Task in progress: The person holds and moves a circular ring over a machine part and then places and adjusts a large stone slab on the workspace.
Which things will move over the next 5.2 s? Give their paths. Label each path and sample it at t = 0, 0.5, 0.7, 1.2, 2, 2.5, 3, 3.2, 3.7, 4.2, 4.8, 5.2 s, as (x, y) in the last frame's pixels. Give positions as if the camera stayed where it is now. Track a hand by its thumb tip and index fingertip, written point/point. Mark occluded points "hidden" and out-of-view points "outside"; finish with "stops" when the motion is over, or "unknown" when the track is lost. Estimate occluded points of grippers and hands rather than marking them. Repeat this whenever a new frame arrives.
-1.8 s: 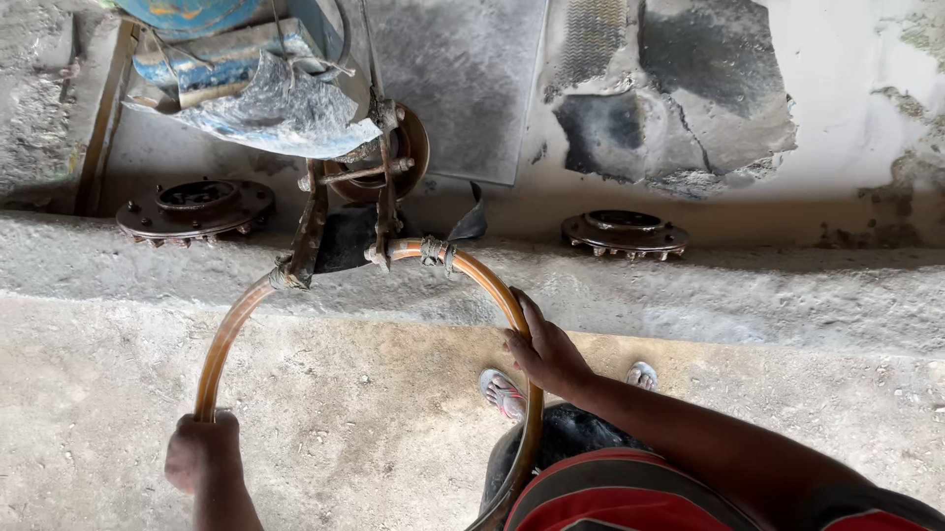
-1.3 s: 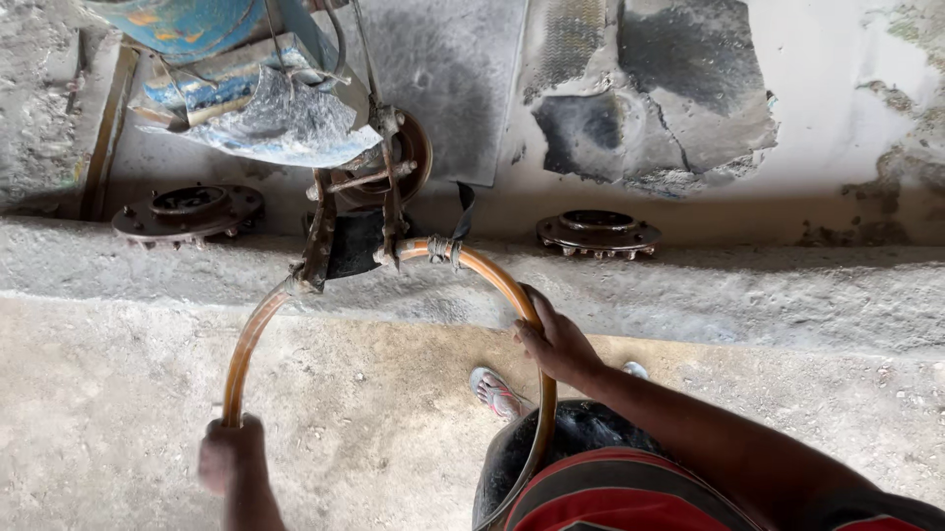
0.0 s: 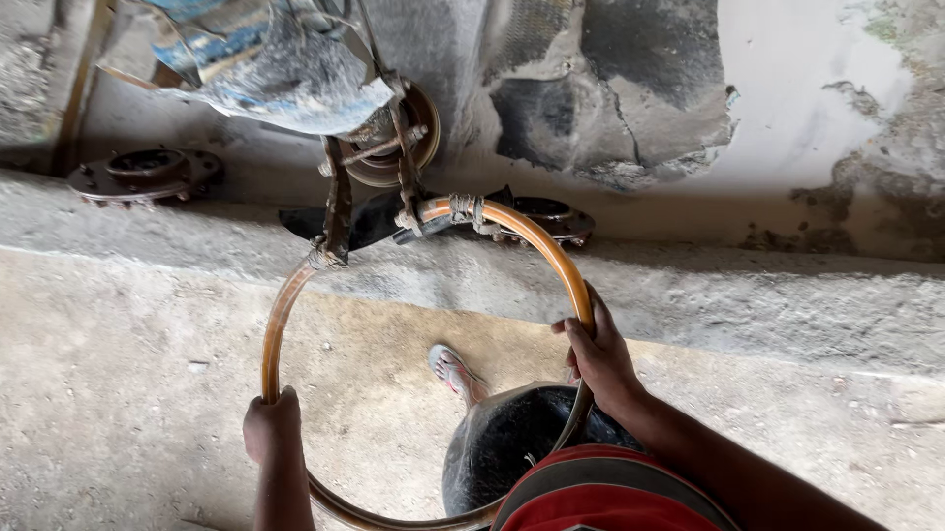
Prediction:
stone polishing machine with orange ring handle: (374, 195) (404, 200) (399, 196) (407, 183) (418, 167) (402, 162) (385, 124) (389, 102) (405, 55) (429, 34) (440, 34) (433, 76)
left hand: (288, 392)/(282, 405) (324, 395)/(321, 406) (324, 392)/(322, 403) (338, 379)/(337, 392) (363, 360)/(357, 369) (374, 338)/(363, 344) (383, 303)/(377, 305) (394, 289)/(389, 290) (431, 272)/(424, 272) (457, 265)/(448, 261) (460, 268)/(464, 269) (451, 294)/(451, 295)
right hand: (571, 324)/(588, 287) (607, 314)/(614, 283) (608, 314)/(616, 281) (621, 293)/(626, 267) (660, 260)/(671, 235) (687, 289)/(687, 265) (725, 191)/(720, 170) (748, 153)/(742, 133) (843, 69)/(845, 65) (921, 31)/(917, 23) outside (886, 104)/(873, 89)

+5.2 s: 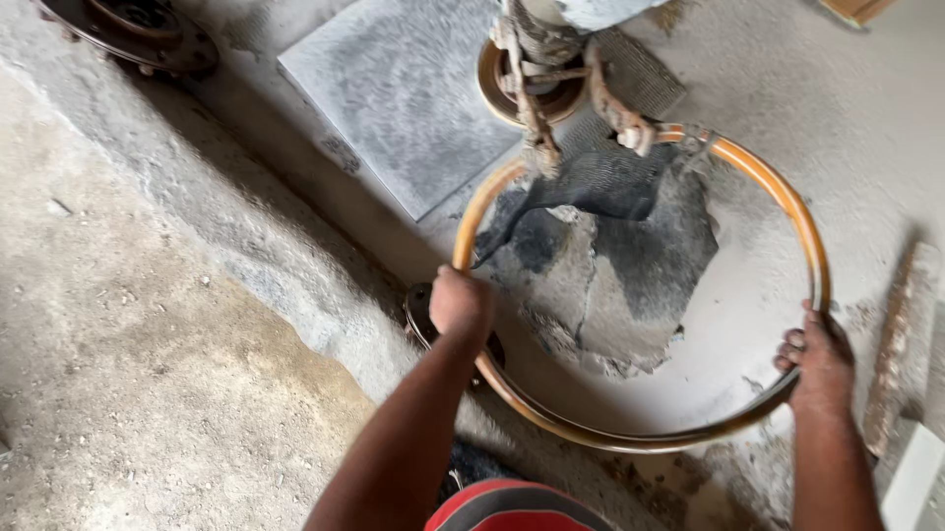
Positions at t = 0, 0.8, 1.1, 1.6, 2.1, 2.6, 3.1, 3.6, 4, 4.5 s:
stone polishing machine with orange ring handle: (576, 118) (504, 139) (492, 142) (480, 148) (481, 155) (477, 166) (483, 168) (491, 159) (491, 147) (486, 127)
left hand: (469, 278)/(461, 280) (374, 280)/(366, 278) (357, 279)/(349, 275) (340, 282)/(331, 282) (338, 286)/(332, 285) (335, 288)/(329, 287) (353, 271)/(325, 263) (341, 329)/(300, 286) (330, 314)/(292, 270) (263, 280)/(238, 237)
right hand: (811, 311)/(803, 301) (691, 356)/(678, 348) (702, 299)/(687, 297) (663, 288)/(648, 284) (660, 297)/(643, 294) (649, 306)/(635, 305) (648, 317)/(635, 315) (640, 316)/(630, 313) (630, 309)/(622, 313) (587, 304)/(578, 311)

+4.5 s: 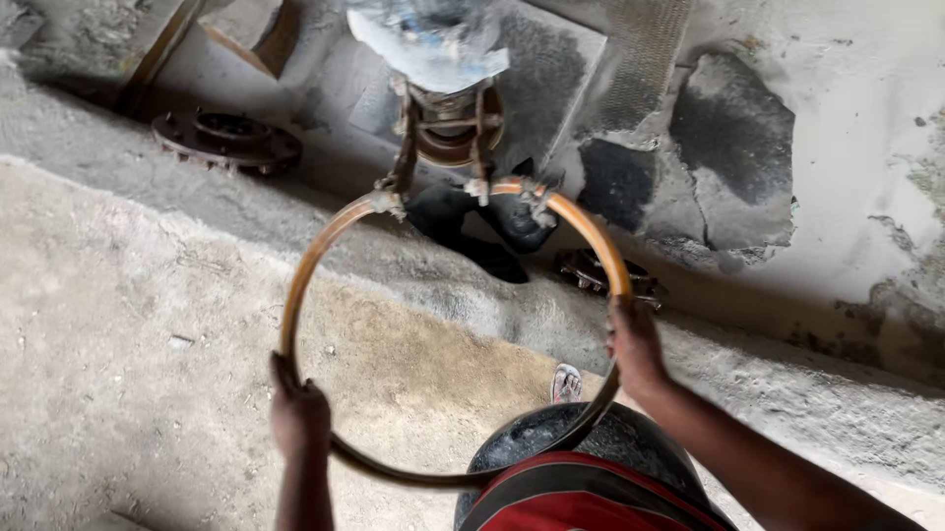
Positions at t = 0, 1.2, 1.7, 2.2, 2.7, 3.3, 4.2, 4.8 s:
stone polishing machine with orange ring handle: (440, 165) (382, 146) (372, 138) (369, 121) (383, 89) (431, 55) (466, 90) (428, 153)
left hand: (303, 384)/(272, 355) (189, 339)/(146, 313) (186, 335)/(148, 325) (204, 328)/(174, 331) (253, 308)/(219, 314) (335, 276)/(267, 249) (366, 302)/(359, 301) (308, 331)/(299, 336)
right hand: (616, 300)/(611, 308) (496, 306)/(502, 290) (499, 302)/(506, 282) (518, 277)/(524, 262) (569, 231)/(583, 195) (647, 169)/(662, 137) (705, 209)/(716, 177) (622, 277)/(649, 250)

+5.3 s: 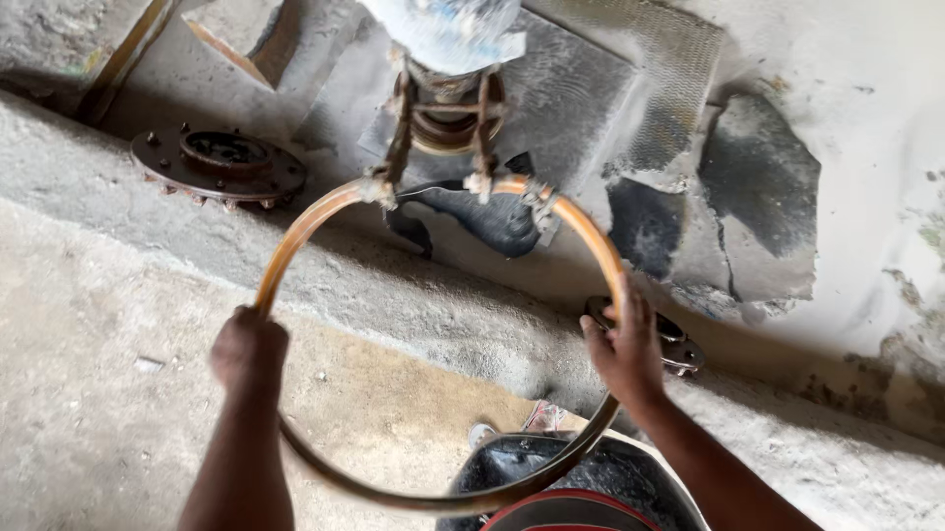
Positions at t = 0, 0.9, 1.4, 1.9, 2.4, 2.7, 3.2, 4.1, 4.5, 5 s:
stone polishing machine with orange ring handle: (437, 153) (444, 185) (447, 186) (466, 188) (487, 181) (483, 185) (480, 163) (570, 98) (607, 82) (599, 106)
left hand: (265, 319)/(255, 334) (256, 330)/(238, 346) (276, 343)/(263, 352) (346, 361)/(341, 363) (390, 363)/(382, 362) (378, 365)/(373, 366) (381, 350)/(373, 351) (511, 294)/(503, 295) (566, 290)/(560, 291) (566, 308)/(560, 312)
right hand: (583, 324)/(630, 275) (570, 356)/(612, 311) (602, 349)/(635, 302) (685, 310)/(695, 287) (725, 287)/(724, 290) (715, 294)/(719, 297) (715, 267)/(721, 273) (935, 215)/(916, 208) outside outside

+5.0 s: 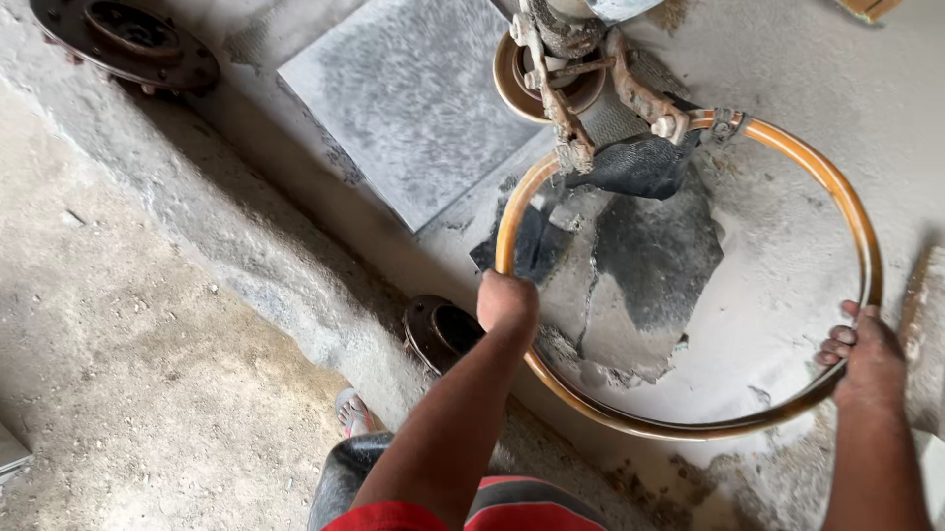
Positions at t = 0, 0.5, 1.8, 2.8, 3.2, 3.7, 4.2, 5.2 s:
stone polishing machine with orange ring handle: (600, 109) (574, 126) (482, 122) (474, 131) (472, 132) (478, 133) (466, 133) (459, 131)
left hand: (512, 278)/(504, 283) (484, 294)/(468, 297) (317, 246)/(297, 259) (303, 244)/(286, 261) (304, 245)/(291, 262) (312, 253)/(303, 261) (303, 261)/(298, 269) (307, 228)/(288, 236)
right hand: (877, 307)/(847, 309) (829, 339)/(800, 338) (626, 387)/(611, 381) (615, 276)/(628, 267) (612, 276)/(633, 263) (626, 272)/(636, 263) (626, 269)/(627, 276) (617, 279)/(606, 287)

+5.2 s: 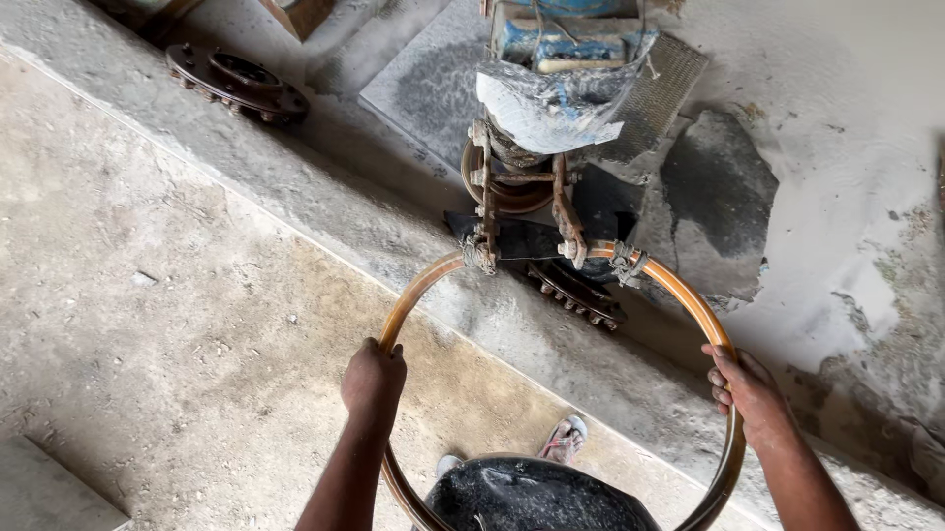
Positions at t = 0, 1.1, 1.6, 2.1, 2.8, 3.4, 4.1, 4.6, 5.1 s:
stone polishing machine with orange ring handle: (526, 218) (523, 196) (529, 199) (523, 203) (576, 179) (654, 152) (656, 151) (640, 172) (638, 181)
left hand: (400, 349)/(383, 356) (374, 299)/(353, 307) (363, 304)/(342, 317) (373, 319)/(359, 330) (470, 321)/(461, 325) (573, 314)/(561, 315) (585, 328)/(574, 326) (566, 345)/(559, 341) (564, 347)/(547, 345)
right hand: (718, 352)/(703, 353) (684, 344)/(673, 344) (672, 350)/(667, 354) (685, 337)/(681, 343) (832, 359)/(820, 342) outside/(944, 337) outside outside/(929, 349) (936, 367)/(901, 365)

